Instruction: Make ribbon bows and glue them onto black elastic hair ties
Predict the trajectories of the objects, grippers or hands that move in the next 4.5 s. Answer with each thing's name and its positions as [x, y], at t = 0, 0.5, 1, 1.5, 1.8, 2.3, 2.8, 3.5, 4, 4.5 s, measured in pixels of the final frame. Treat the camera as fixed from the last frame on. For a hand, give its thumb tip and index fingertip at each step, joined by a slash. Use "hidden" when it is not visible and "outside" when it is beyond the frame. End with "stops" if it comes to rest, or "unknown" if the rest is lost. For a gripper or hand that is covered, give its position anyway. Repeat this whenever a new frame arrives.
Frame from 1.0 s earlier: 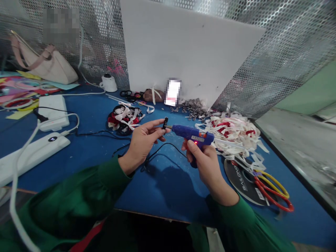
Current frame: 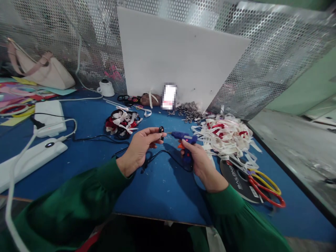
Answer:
blue hot glue gun: [186, 141] [178, 142] [178, 148] stops
black elastic hair tie: [161, 132] [164, 134] [164, 135] [164, 135] [163, 135] [163, 134] [167, 134] [171, 139] stops
white ribbon bow: hidden hidden hidden hidden hidden [179, 102] [180, 136] [175, 141] stops
left hand: [165, 133]/[163, 131] [166, 137]/[166, 134] [167, 137]/[166, 135] [166, 136]/[166, 135] [166, 136]/[166, 136] [165, 136]/[166, 135] [171, 140]/[172, 135] [173, 147]/[178, 141] [172, 147]/[176, 142] [173, 145]/[173, 142]
right hand: [181, 139]/[181, 146] [177, 146]/[181, 153] [197, 116]/[198, 119] [182, 106]/[178, 104] [179, 105]/[178, 105] [179, 103]/[181, 106] [179, 134]/[181, 138] [176, 140]/[179, 143] [177, 140]/[179, 144] [174, 142]/[177, 146]

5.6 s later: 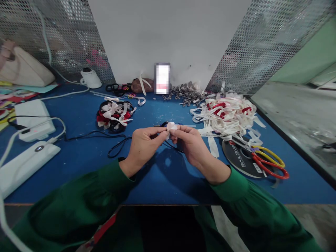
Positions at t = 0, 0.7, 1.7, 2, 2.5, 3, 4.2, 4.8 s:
black elastic hair tie: [164, 126] hidden hidden hidden hidden hidden hidden [169, 133]
right hand: [170, 131]/[173, 134] [168, 131]/[170, 134] [172, 130]/[169, 130] [171, 131]/[170, 131] [174, 130]/[174, 135] [173, 131]/[176, 138] [172, 132]/[173, 137] [178, 129]/[177, 135]

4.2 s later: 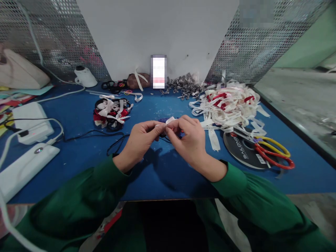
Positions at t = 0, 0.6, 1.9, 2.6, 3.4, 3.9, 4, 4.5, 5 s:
white ribbon bow: [169, 122] [164, 123] [163, 122] [165, 128] [165, 127] [165, 129] stops
left hand: [168, 124]/[168, 130] [163, 122]/[163, 129] [163, 122]/[162, 124] [167, 127]/[165, 131] [167, 126]/[164, 130] [168, 129]/[165, 129] [168, 129]/[165, 130] [169, 130]/[165, 131] [167, 132]/[166, 132]
right hand: [169, 127]/[169, 132] [174, 123]/[173, 130] [180, 114]/[183, 120] [170, 124]/[173, 119] [169, 124]/[172, 123] [170, 124]/[172, 124] [169, 126]/[172, 123] [168, 128]/[170, 124] [174, 129]/[172, 130]

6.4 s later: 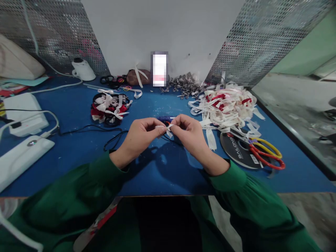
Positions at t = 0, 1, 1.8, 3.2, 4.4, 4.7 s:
white ribbon bow: [169, 130] [163, 125] stops
left hand: [169, 128]/[166, 131] [163, 117]/[163, 129] [161, 116]/[163, 128] [161, 117]/[161, 126] [164, 122]/[161, 127] [158, 115]/[161, 125]
right hand: [172, 128]/[173, 130] [167, 123]/[167, 125] [168, 123]/[168, 126] [164, 125]/[165, 124] stops

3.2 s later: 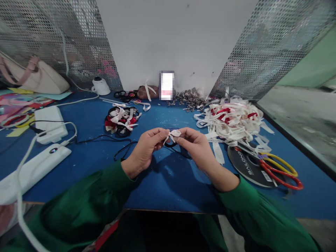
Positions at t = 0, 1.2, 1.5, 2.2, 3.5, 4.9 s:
white ribbon bow: [172, 135] [173, 138] [172, 136] [173, 138] [174, 139] [131, 106]
left hand: [170, 130]/[170, 138] [173, 135]/[170, 140] [168, 128]/[169, 137] [173, 134]/[169, 141] [174, 137]/[169, 142] [136, 106]/[134, 108]
right hand: [173, 137]/[174, 137] [171, 139]/[173, 140] [173, 139]/[173, 138] [171, 139]/[173, 140] [172, 139]/[173, 140] [189, 137]/[187, 136]

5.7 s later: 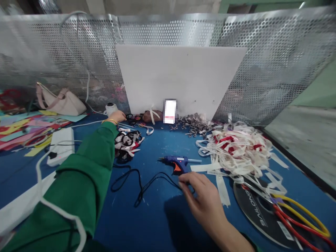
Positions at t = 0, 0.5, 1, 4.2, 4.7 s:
bunch of black hair ties: [130, 118] [130, 118] [131, 118] hidden [169, 133]
right hand: [183, 180]/[178, 180] [182, 179]/[178, 177] [181, 180]/[177, 180] [176, 186]/[175, 187] [176, 186]/[175, 192]

